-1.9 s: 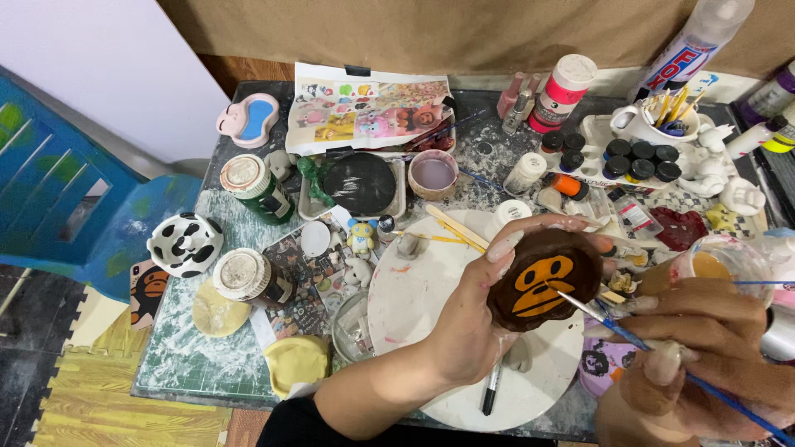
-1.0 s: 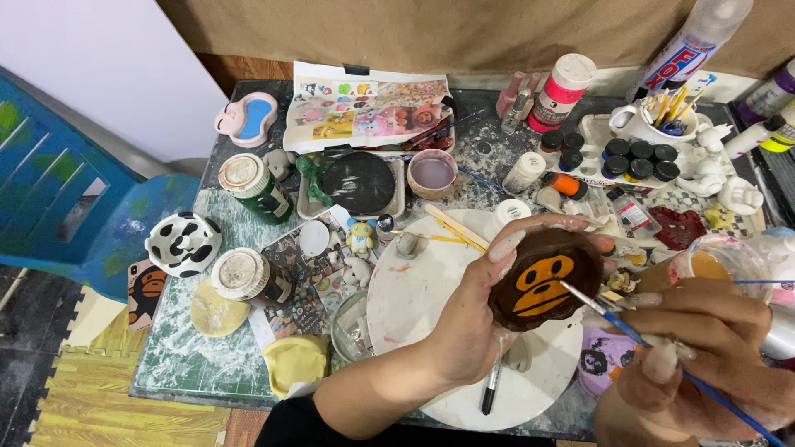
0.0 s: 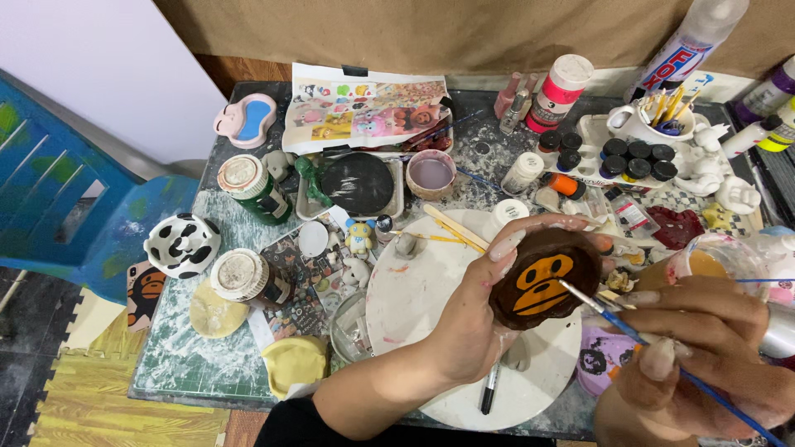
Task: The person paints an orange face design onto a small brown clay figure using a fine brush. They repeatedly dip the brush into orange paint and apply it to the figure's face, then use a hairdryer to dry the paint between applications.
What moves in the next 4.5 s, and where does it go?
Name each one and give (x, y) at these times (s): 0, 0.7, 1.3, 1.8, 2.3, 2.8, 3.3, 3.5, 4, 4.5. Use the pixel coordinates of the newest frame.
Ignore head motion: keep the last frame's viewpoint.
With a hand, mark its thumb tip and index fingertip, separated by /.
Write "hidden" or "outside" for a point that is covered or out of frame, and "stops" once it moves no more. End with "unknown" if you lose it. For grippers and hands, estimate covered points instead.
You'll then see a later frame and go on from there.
fine blue paintbrush: (673, 363) (666, 367) (679, 369) (726, 340) (745, 320) (686, 369) (678, 362) (689, 359) stops
left hand: (510, 244)/(567, 223) (511, 245)/(569, 225) (510, 247)/(569, 225) (493, 233)/(566, 213) (484, 232)/(558, 199) (492, 254)/(564, 221) stops
right hand: (638, 329)/(665, 342) (642, 330)/(674, 348) (652, 328)/(652, 347) (709, 332)/(671, 337) (741, 331)/(679, 324) (674, 346)/(651, 352) (667, 331)/(648, 347) (669, 327)/(646, 349) (672, 328)/(653, 351) (669, 325)/(648, 343)

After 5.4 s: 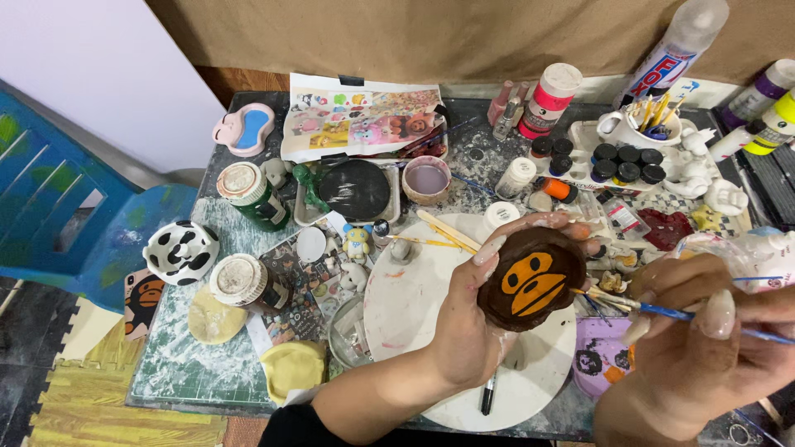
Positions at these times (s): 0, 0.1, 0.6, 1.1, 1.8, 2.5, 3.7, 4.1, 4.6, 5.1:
brown clay dish with orange monkey face: (532, 279) (532, 280) (517, 282) (482, 312) (492, 319) (498, 321) (499, 324) (493, 323) (498, 330) (500, 342)
fine blue paintbrush: (708, 323) (717, 317) (753, 309) outside (771, 245) outside outside outside (757, 293) outside
left hand: (488, 246)/(557, 219) (489, 245)/(558, 219) (467, 234)/(537, 219) (449, 278)/(501, 266) (462, 287)/(512, 275) (467, 288)/(518, 276) (470, 293)/(521, 281) (465, 292)/(512, 279) (469, 300)/(518, 284) (471, 309)/(522, 296)
right hand: (720, 305)/(708, 327) (725, 298)/(713, 323) (760, 286)/(749, 297) outside (749, 250)/(768, 255) (782, 255)/outside outside outside (742, 291)/(757, 295) outside

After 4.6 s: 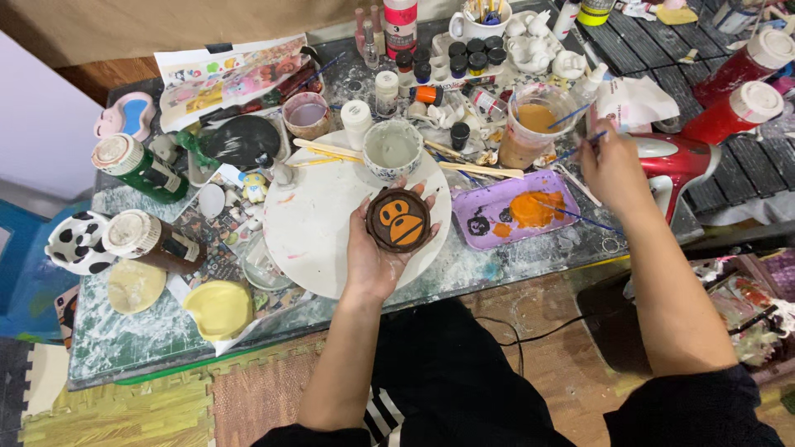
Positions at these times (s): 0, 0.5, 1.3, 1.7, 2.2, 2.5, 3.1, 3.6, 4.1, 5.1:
brown clay dish with orange monkey face: (399, 221) (402, 230) (410, 235) (410, 237) (420, 260) (409, 269) (392, 286) (393, 296) stops
fine blue paintbrush: (596, 138) (644, 176) (597, 215) (596, 218) (616, 235) (578, 253) (502, 277) (503, 356) (494, 359) (489, 358)
left hand: (366, 201)/(405, 179) (370, 208)/(410, 187) (379, 213)/(420, 192) (379, 215)/(421, 194) (381, 231)/(432, 214) (361, 244)/(418, 216) (334, 275)/(387, 227) (341, 289)/(391, 241) (345, 290)/(388, 244) (347, 293)/(389, 245)
right hand: (588, 140)/(596, 139) (644, 173)/(631, 173) (582, 208)/(586, 208) (573, 209)/(578, 208) (639, 229)/(617, 236) (595, 249)/(581, 256) (500, 279)/(507, 281) (476, 335)/(508, 338) (465, 340)/(497, 342) (459, 336)/(491, 339)

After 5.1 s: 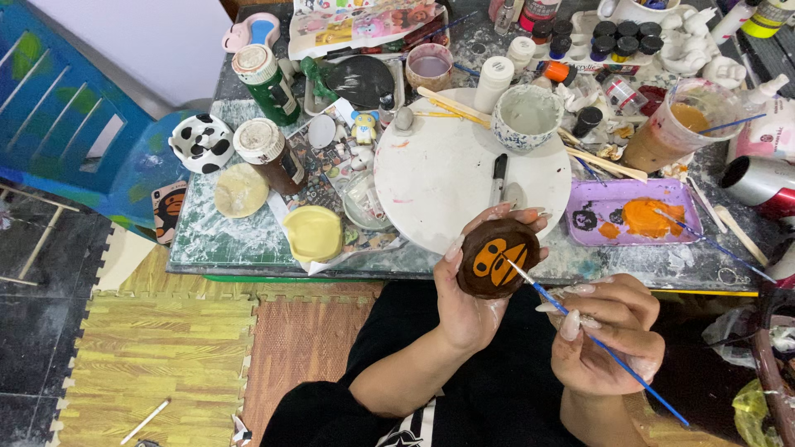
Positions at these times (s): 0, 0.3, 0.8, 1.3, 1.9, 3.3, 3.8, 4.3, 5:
brown clay dish with orange monkey face: (498, 258) (497, 259) (498, 259) (497, 258) (494, 254) (483, 222) (489, 226) (490, 248) (503, 258)
fine blue paintbrush: (596, 340) (597, 342) (601, 338) (608, 340) (644, 338) (706, 232) (665, 251) (671, 334) (594, 348)
left hand: (455, 242)/(505, 205) (454, 241)/(504, 205) (454, 242)/(505, 203) (454, 240)/(505, 204) (440, 228)/(503, 199) (447, 193)/(496, 171) (433, 195)/(499, 166) (439, 210)/(508, 185) (453, 219)/(527, 203)
right hand: (565, 311)/(602, 321) (564, 315)/(599, 322) (564, 317)/(603, 323) (573, 316)/(611, 322) (621, 317)/(664, 330) (689, 218)/(700, 230) (691, 258)/(683, 270) (658, 322)/(672, 319) (568, 328)/(590, 328)

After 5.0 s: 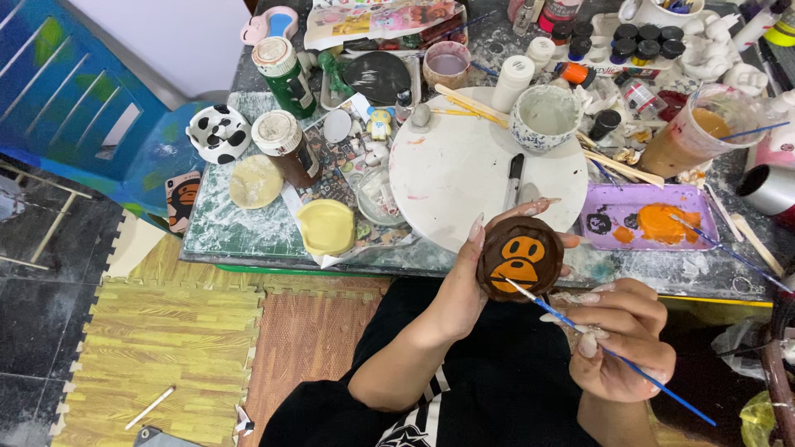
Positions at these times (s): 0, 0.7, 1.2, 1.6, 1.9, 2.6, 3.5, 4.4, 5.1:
brown clay dish with orange monkey face: (519, 258) (519, 259) (520, 261) (520, 262) (523, 262) (515, 260) (483, 191) (475, 193) (508, 216)
fine blue paintbrush: (609, 351) (607, 352) (609, 352) (609, 353) (610, 352) (622, 346) (793, 278) (720, 248) (700, 263)
left hand: (471, 217)/(545, 204) (471, 217)/(547, 206) (473, 217)/(547, 207) (474, 218)/(547, 208) (475, 219)/(549, 208) (471, 216)/(541, 204) (451, 174)/(484, 151) (445, 175)/(477, 152) (464, 193)/(509, 163)
right hand: (582, 330)/(605, 331) (579, 331)/(603, 330) (581, 333)/(603, 331) (582, 331)/(606, 333) (585, 332)/(609, 332) (601, 330)/(631, 331) (786, 260)/(779, 276) (682, 231)/(690, 230) (706, 260)/(701, 266)

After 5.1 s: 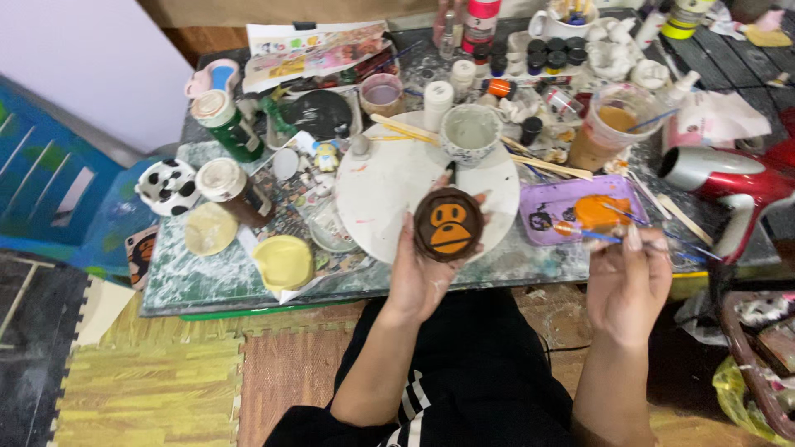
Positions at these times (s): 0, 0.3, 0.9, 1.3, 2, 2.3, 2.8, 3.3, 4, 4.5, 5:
brown clay dish with orange monkey face: (448, 225) (454, 238) (464, 251) (457, 256) (465, 263) stops
fine blue paintbrush: (627, 243) (603, 285) (563, 289) (583, 271) (570, 274) (566, 276) (568, 284) (570, 288) (568, 289) (574, 294) (573, 299)
left hand: (404, 209)/(444, 175) (406, 218)/(456, 187) (421, 230)/(472, 210) (416, 230)/(470, 202) (430, 228)/(483, 225) (431, 231)/(480, 227) (431, 233)/(482, 225) (432, 233)/(482, 227) (430, 235)/(480, 228) (426, 230)/(485, 220) (424, 230)/(485, 219)
right hand: (632, 240)/(629, 246) (590, 279)/(601, 280) (528, 275)/(542, 271) (557, 264)/(564, 263) (529, 268)/(545, 265) (520, 268)/(537, 265) (520, 271)/(541, 267) (519, 274)/(540, 269) (519, 276)/(540, 271) (528, 278)/(552, 273) (521, 279)/(542, 276)

